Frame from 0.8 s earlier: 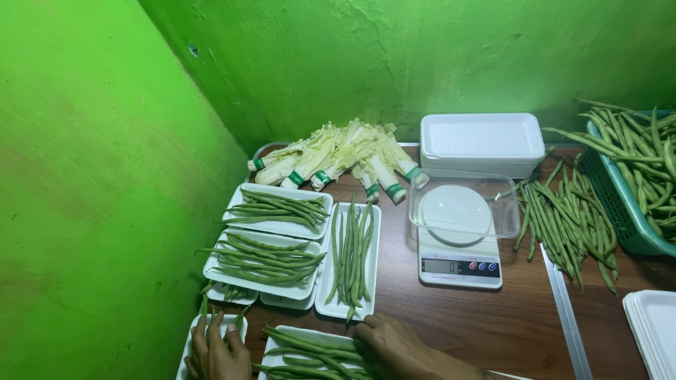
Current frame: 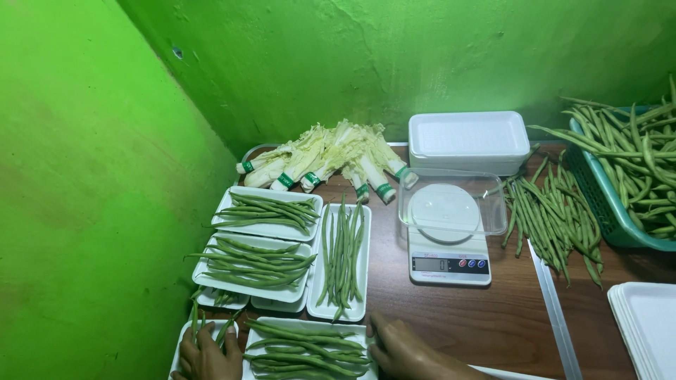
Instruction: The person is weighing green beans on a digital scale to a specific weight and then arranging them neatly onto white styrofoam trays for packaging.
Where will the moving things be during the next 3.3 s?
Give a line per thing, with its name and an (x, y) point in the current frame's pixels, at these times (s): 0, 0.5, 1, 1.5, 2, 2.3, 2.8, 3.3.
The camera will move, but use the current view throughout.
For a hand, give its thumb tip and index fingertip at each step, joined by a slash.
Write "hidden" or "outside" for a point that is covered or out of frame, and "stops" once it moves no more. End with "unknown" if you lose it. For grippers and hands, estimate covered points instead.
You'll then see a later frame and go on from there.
single green bean: hidden hidden hidden (558, 186) (478, 206) (469, 224) (493, 240) (486, 221)
left hand: (231, 329)/(215, 329) (266, 278)/(248, 266) (435, 219)/(425, 197) (464, 223)/(454, 199) (444, 216)/(447, 212) (439, 209)/(446, 204) (488, 246)/(501, 243) (453, 232)/(457, 226)
right hand: (372, 347)/(370, 337) (411, 287)/(409, 284) (660, 185)/outside (565, 178)/(565, 164) (533, 207)/(525, 202) (491, 246)/(486, 229) (505, 210)/(507, 219) (533, 225)/(525, 222)

